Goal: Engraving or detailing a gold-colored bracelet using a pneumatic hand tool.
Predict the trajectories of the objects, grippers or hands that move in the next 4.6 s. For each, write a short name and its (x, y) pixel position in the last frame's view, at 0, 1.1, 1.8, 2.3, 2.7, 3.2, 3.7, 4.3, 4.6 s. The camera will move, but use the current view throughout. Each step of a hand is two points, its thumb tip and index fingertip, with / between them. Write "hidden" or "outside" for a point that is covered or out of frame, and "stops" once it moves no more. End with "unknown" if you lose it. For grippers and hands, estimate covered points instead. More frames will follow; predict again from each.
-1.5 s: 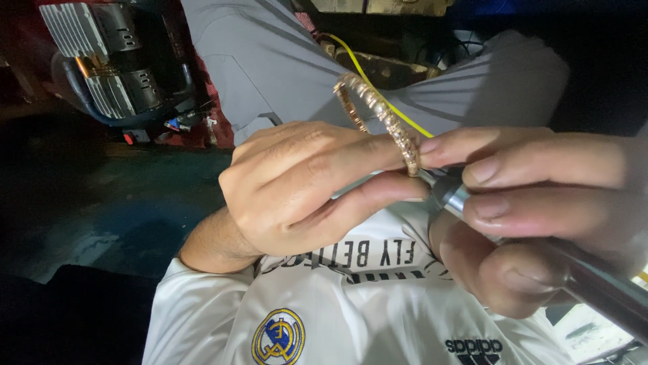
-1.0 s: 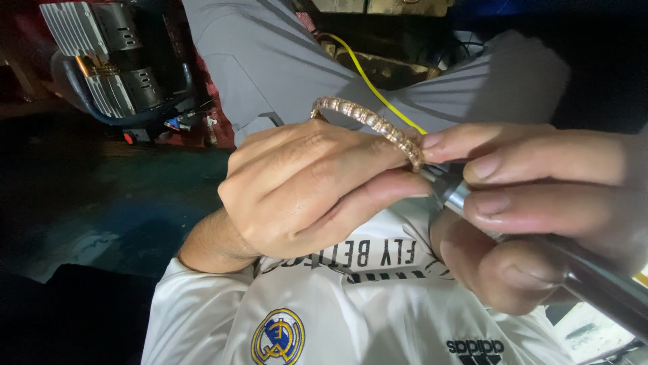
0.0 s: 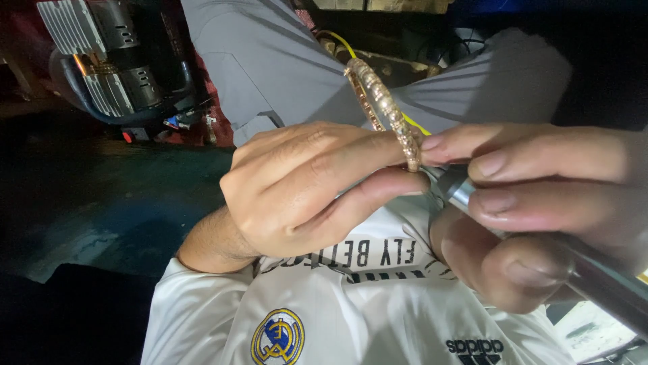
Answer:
gold-colored bracelet: (385, 107) (406, 100) (374, 108) (362, 115) (374, 106) (391, 100) (403, 97) (376, 98) (366, 106)
pneumatic engraving tool: (555, 255) (552, 262) (545, 254) (545, 251) (548, 253) (548, 252) (546, 254) (542, 252) (538, 250)
left hand: (417, 180)/(410, 151) (414, 175)/(413, 148) (413, 178)/(402, 147) (417, 176)/(402, 142) (415, 174)/(407, 145) (414, 173)/(406, 148) (410, 173)/(402, 150) (412, 160)/(399, 147) (413, 165)/(399, 143)
right hand: (487, 247)/(496, 194) (479, 250)/(489, 207) (518, 253)/(494, 201) (529, 256)/(494, 198) (501, 246)/(497, 197) (491, 247)/(494, 198) (511, 255)/(491, 199) (496, 241)/(488, 198) (526, 247)/(489, 198)

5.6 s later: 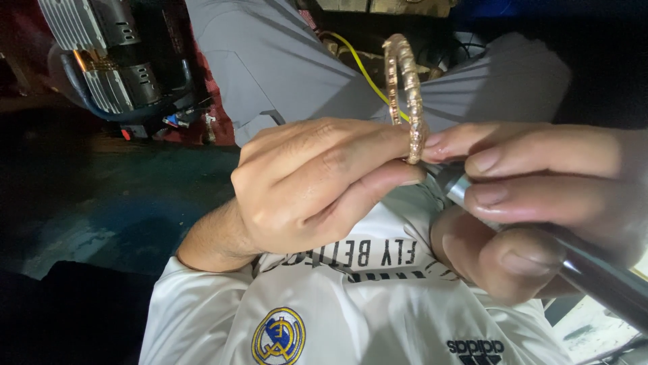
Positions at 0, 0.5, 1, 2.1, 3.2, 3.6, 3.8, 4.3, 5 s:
gold-colored bracelet: (407, 96) (417, 94) (416, 63) (433, 95) (427, 101) (422, 102) (415, 102) (388, 110) (374, 120)
pneumatic engraving tool: (551, 249) (555, 251) (584, 256) (548, 248) (542, 248) (540, 247) stops
left hand: (416, 168)/(410, 145) (418, 171)/(414, 146) (378, 153)/(385, 105) (419, 166)/(417, 139) (414, 172)/(416, 147) (416, 169)/(417, 143) (417, 172)/(416, 142) (422, 178)/(412, 146) (415, 178)/(408, 150)
right hand: (521, 251)/(496, 195) (517, 261)/(500, 191) (544, 271)/(494, 206) (528, 270)/(518, 217) (451, 244)/(518, 220) (451, 243)/(511, 226) (459, 252)/(505, 225) (534, 275)/(519, 227) (524, 267)/(511, 226)

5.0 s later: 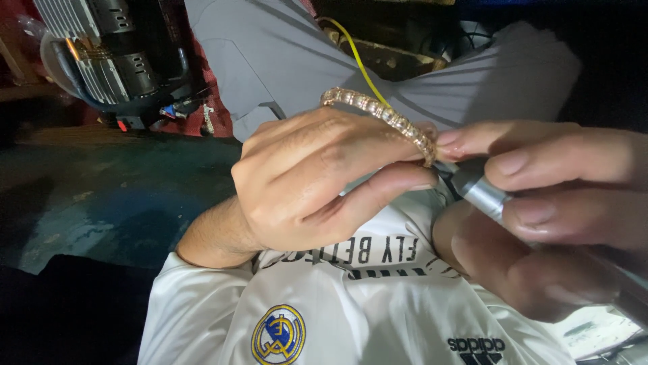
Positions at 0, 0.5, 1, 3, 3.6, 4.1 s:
gold-colored bracelet: (383, 115) (377, 114) (375, 116) (385, 96) (404, 90) (418, 89)
left hand: (426, 176)/(419, 147) (431, 168)/(418, 141) (436, 160)/(414, 133) (425, 155)/(420, 140) (420, 164)/(418, 142) (419, 167)/(422, 142)
right hand: (535, 270)/(524, 227) (543, 243)/(524, 201) (555, 228)/(503, 173) unknown

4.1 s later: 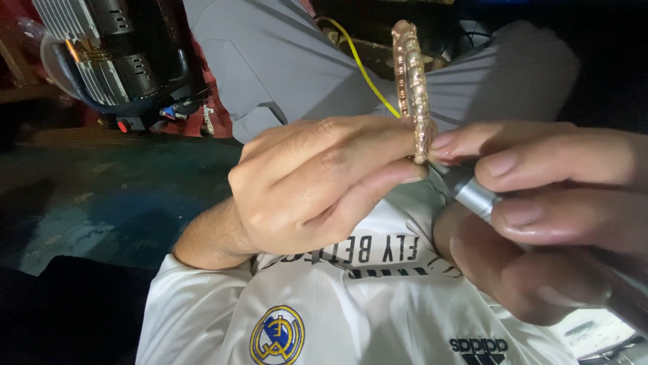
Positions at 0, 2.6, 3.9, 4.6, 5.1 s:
gold-colored bracelet: (413, 89) (398, 103) (376, 109) (368, 110) (383, 99)
left hand: (415, 167)/(417, 142) (413, 167)/(413, 141) (419, 165)/(406, 138) stops
right hand: (511, 250)/(486, 166) (500, 238)/(422, 151) (489, 237)/(439, 148) (503, 216)/(474, 171) (483, 230)/(502, 190)

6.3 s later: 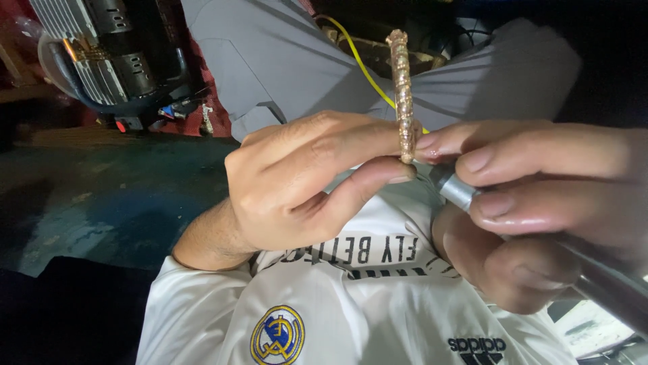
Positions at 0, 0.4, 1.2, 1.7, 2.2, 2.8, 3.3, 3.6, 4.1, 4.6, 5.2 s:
gold-colored bracelet: (403, 95) (397, 98) (397, 62) (397, 81) (404, 95) (409, 91) (409, 91) (405, 101) (403, 106) (419, 105) (418, 99)
pneumatic engraving tool: (541, 245) (543, 246) (619, 199) (544, 238) (543, 252) (543, 251) (546, 245) (621, 300) outside (587, 301) (582, 281)
left hand: (401, 162)/(405, 147) (403, 163)/(404, 141) (375, 151)/(374, 124) (394, 161)/(392, 132) (410, 169)/(403, 141) (403, 165)/(402, 141) (404, 165)/(402, 136) (407, 171)/(406, 139) (405, 174)/(404, 141) (405, 176)/(414, 143) (406, 170)/(410, 139)
right hand: (489, 243)/(430, 188) (482, 241)/(482, 189) (540, 224)/(540, 170) (506, 266)/(511, 210) (452, 242)/(508, 207) (484, 261)/(503, 188) (487, 236)/(441, 158) (579, 291)/(493, 196) (578, 314)/(482, 197) (587, 317)/(506, 203) (571, 283)/(501, 197)

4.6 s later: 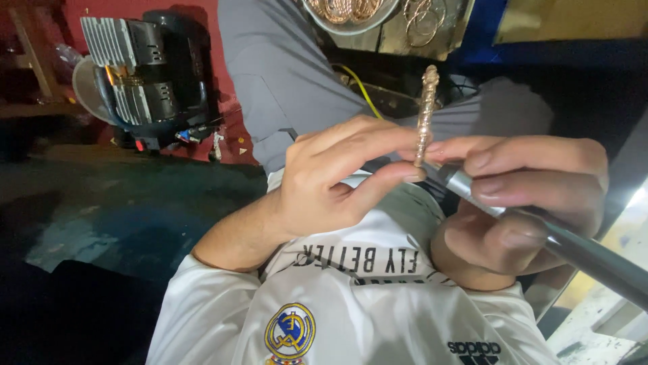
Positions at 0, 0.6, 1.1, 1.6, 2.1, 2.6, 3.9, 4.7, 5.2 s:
gold-colored bracelet: (425, 116) (425, 113) (423, 111) (421, 111) (409, 111) (396, 116) (382, 121) (378, 124) (375, 127)
pneumatic engraving tool: (539, 231) (537, 225) (530, 219) (531, 219) (529, 219) (530, 218) (530, 232) (529, 219) (528, 223)
left hand: (415, 167)/(422, 143) (415, 164)/(419, 141) (415, 160)/(419, 143) (417, 161)/(419, 141) (422, 164)/(417, 137) (422, 165)/(416, 140) (427, 157)/(409, 138) (425, 153)/(409, 138) (421, 148)/(409, 137)
right hand: (533, 225)/(486, 182) (526, 217)/(484, 181) (528, 211)/(486, 180) (531, 210)/(486, 179) (528, 214)/(487, 180) (524, 227)/(491, 185) (484, 225)/(482, 185) (510, 213)/(490, 181) (493, 219)/(484, 182)

